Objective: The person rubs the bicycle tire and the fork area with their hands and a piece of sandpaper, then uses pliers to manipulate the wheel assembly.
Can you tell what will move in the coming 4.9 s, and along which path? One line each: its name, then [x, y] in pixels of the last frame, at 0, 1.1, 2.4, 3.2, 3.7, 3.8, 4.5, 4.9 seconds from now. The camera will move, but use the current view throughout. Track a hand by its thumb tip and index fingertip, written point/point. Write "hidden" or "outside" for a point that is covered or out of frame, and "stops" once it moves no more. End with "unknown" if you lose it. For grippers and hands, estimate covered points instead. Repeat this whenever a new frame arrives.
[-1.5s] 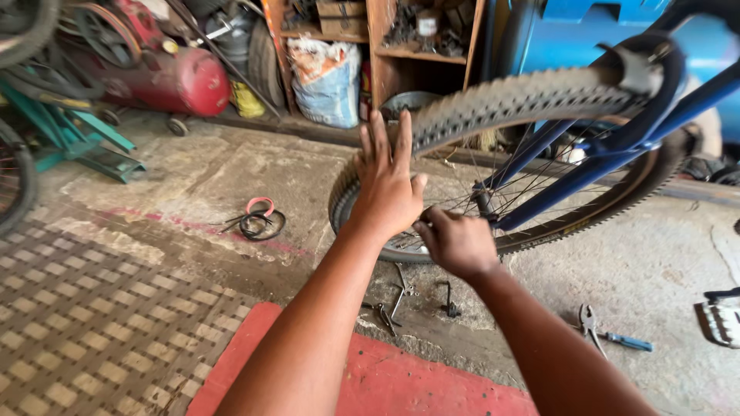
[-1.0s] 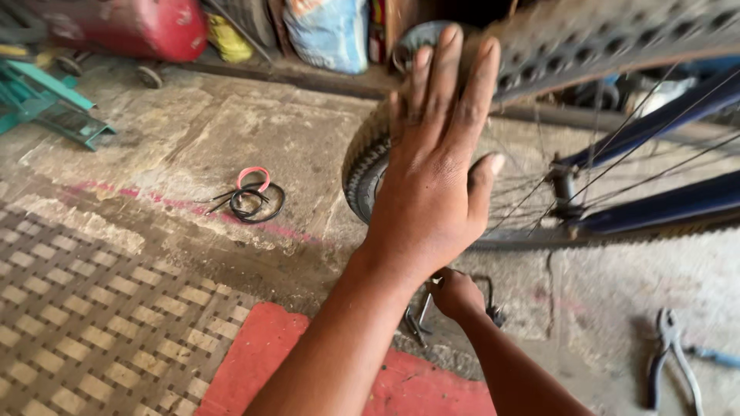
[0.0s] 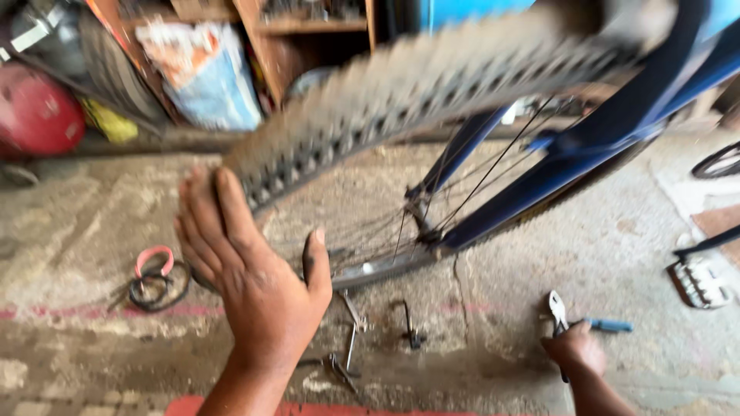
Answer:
blue-handled pliers: [560, 321] hidden [693, 223] hidden [678, 201] [631, 198] [637, 200] [650, 189]
blue bicycle's front wheel and fork: [422, 162] [447, 258] [422, 209] [412, 218] [446, 195] [440, 195] [423, 185] [395, 181]
left hand: [319, 231]/[221, 176] [631, 194]/[635, 97] [583, 188]/[536, 150] [632, 182]/[551, 153] [587, 120]/[475, 47] [606, 119]/[487, 23] [612, 76]/[472, 37] [602, 73]/[474, 56]
right hand: [545, 336]/[578, 334] [724, 303]/[680, 264] [540, 269]/[524, 245] [659, 248]/[668, 284] [520, 247]/[519, 246] [480, 225]/[476, 238] [504, 238]/[507, 252] [579, 238]/[594, 267]

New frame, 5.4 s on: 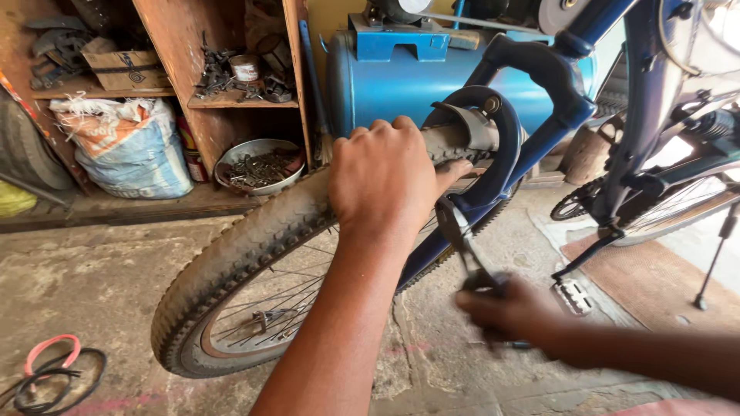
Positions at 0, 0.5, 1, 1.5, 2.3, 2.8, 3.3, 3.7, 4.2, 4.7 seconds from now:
blue-handled pliers: [469, 257] [462, 255] [428, 253] [480, 244] [481, 242] [457, 257] [449, 259] [464, 258] [496, 248] [487, 249]
blue bicycle's front wheel and fork: [341, 248] [349, 247] [350, 244] [352, 246] [351, 246] [356, 249] [361, 251] [355, 256] [355, 253] [351, 243]
left hand: [464, 176]/[392, 166] [469, 169]/[398, 155] [473, 176]/[401, 154] [471, 171]/[397, 147] [466, 172]/[391, 152] [469, 173]/[392, 150] [469, 176]/[386, 147] [470, 175]/[386, 147] [467, 174]/[390, 151] [465, 172]/[392, 155]
right hand: [450, 296]/[459, 305] [454, 303]/[481, 303] [395, 276]/[400, 273] [476, 279]/[499, 303] [488, 280]/[495, 287] [444, 299]/[456, 306] [437, 294]/[438, 304] [468, 296]/[460, 289] [507, 266]/[511, 291] [497, 266]/[496, 287]

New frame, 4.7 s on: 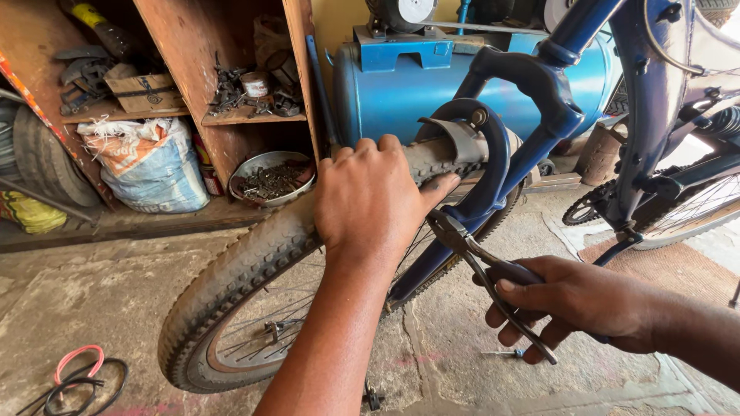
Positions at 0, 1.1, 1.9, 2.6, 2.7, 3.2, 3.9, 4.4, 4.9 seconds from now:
blue-handled pliers: [483, 263] [486, 247] [482, 246] [488, 236] [481, 246] [442, 266] [489, 310] [424, 281] [419, 266]
blue bicycle's front wheel and fork: [341, 260] [342, 259] [352, 256] [354, 254] [350, 252] [348, 256] [376, 251] [383, 241] [396, 236]
left hand: [454, 186]/[381, 171] [462, 184]/[381, 160] [467, 174]/[394, 165] [461, 177]/[381, 167] [461, 174]/[383, 163] [448, 181]/[372, 134] [435, 188]/[448, 143] [445, 242]/[440, 134] [441, 236]/[444, 139]
right hand: [493, 281]/[494, 302] [511, 270]/[524, 299] [504, 271]/[517, 299] [504, 272]/[518, 297] [495, 270]/[504, 294] [442, 304]/[441, 273] [501, 342]/[483, 336] [410, 318]/[399, 294] [408, 298]/[412, 266]

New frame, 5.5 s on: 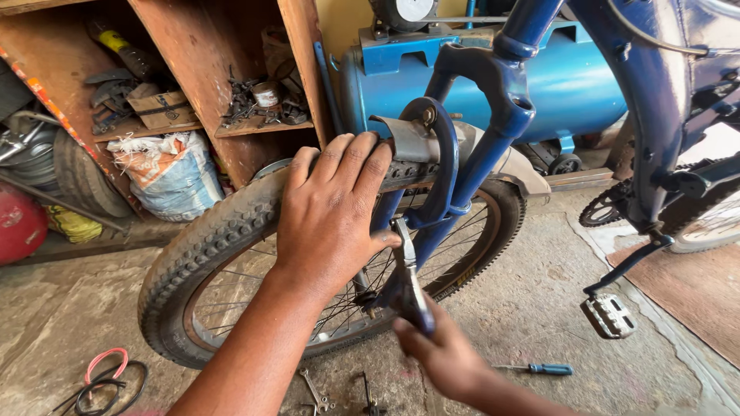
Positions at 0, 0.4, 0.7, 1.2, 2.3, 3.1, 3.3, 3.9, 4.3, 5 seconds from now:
blue-handled pliers: [409, 277] [393, 286] [410, 293] [423, 299] [402, 266] [420, 299] [435, 298] [420, 288] [418, 275] [390, 260]
blue bicycle's front wheel and fork: [335, 254] [323, 254] [313, 258] [329, 257] [327, 264] [332, 250] [335, 254] [336, 251] [334, 250] [328, 250]
left hand: [400, 245]/[385, 143] [394, 253]/[381, 144] [395, 241]/[377, 143] [386, 214]/[380, 143] [376, 216]/[383, 139] [377, 221]/[382, 139] [391, 226]/[383, 139] [389, 225]/[386, 140] [385, 219]/[385, 137] [354, 183]/[379, 138]
right hand: [393, 321]/[393, 301] [385, 316]/[389, 307] [400, 334]/[403, 317] [422, 357]/[412, 336] [380, 299]/[377, 302] [411, 341]/[411, 326] [409, 343]/[435, 331] [415, 326]/[412, 311] [413, 301]/[417, 293] [368, 283]/[370, 293]

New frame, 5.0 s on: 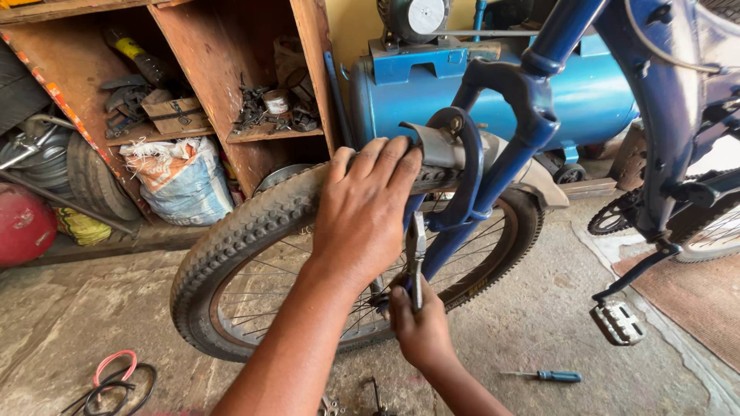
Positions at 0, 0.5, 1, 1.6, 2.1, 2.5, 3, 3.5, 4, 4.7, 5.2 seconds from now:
blue-handled pliers: [415, 266] [446, 277] [423, 279] [417, 267] [422, 271] [456, 313] [456, 402] outside outside hidden hidden
blue bicycle's front wheel and fork: [358, 254] [351, 258] [344, 256] [351, 251] [361, 249] [364, 252] [372, 252] [360, 256] [350, 328] stops
left hand: [384, 190]/[411, 147] [384, 194]/[415, 146] [394, 195]/[416, 149] [393, 192]/[413, 148] [397, 199]/[416, 146] [425, 239]/[420, 143] [430, 210]/[419, 142] [418, 208]/[415, 140] [551, 231]/[515, 160] unknown
right hand: [390, 288]/[390, 298] [429, 299]/[441, 315] [402, 313]/[415, 314] [391, 315]/[397, 291] [392, 305]/[399, 321] [476, 361]/[443, 324] [455, 411]/[459, 402] [440, 329]/[440, 312] [561, 348]/[556, 245] unknown

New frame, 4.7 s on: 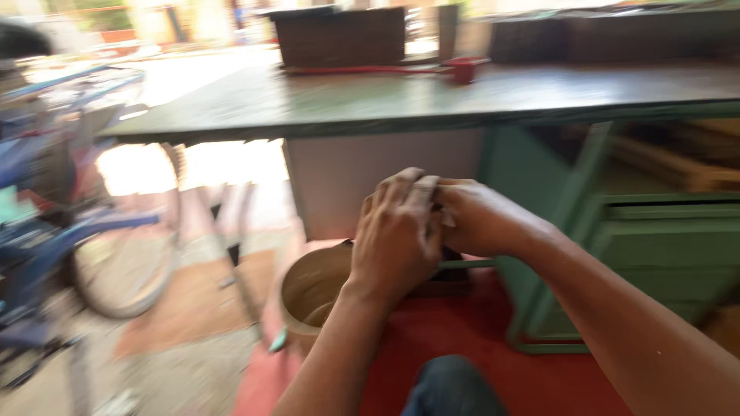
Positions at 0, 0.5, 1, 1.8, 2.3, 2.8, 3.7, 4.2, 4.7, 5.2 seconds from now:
reddish-brown piece of sandpaper: hidden hidden [736, 144] [736, 144] outside [725, 160] [473, 182] [31, 366] hidden outside
left hand: [433, 215]/[429, 179] [620, 133]/[627, 74] [658, 139]/[655, 72] outside/[739, 165] [732, 167]/[725, 152] [709, 142]/[702, 134] [452, 191]/[449, 192] outside unknown
right hand: [429, 222]/[421, 206] outside outside outside outside outside [478, 190]/[467, 180] [34, 367]/[20, 339] outside outside

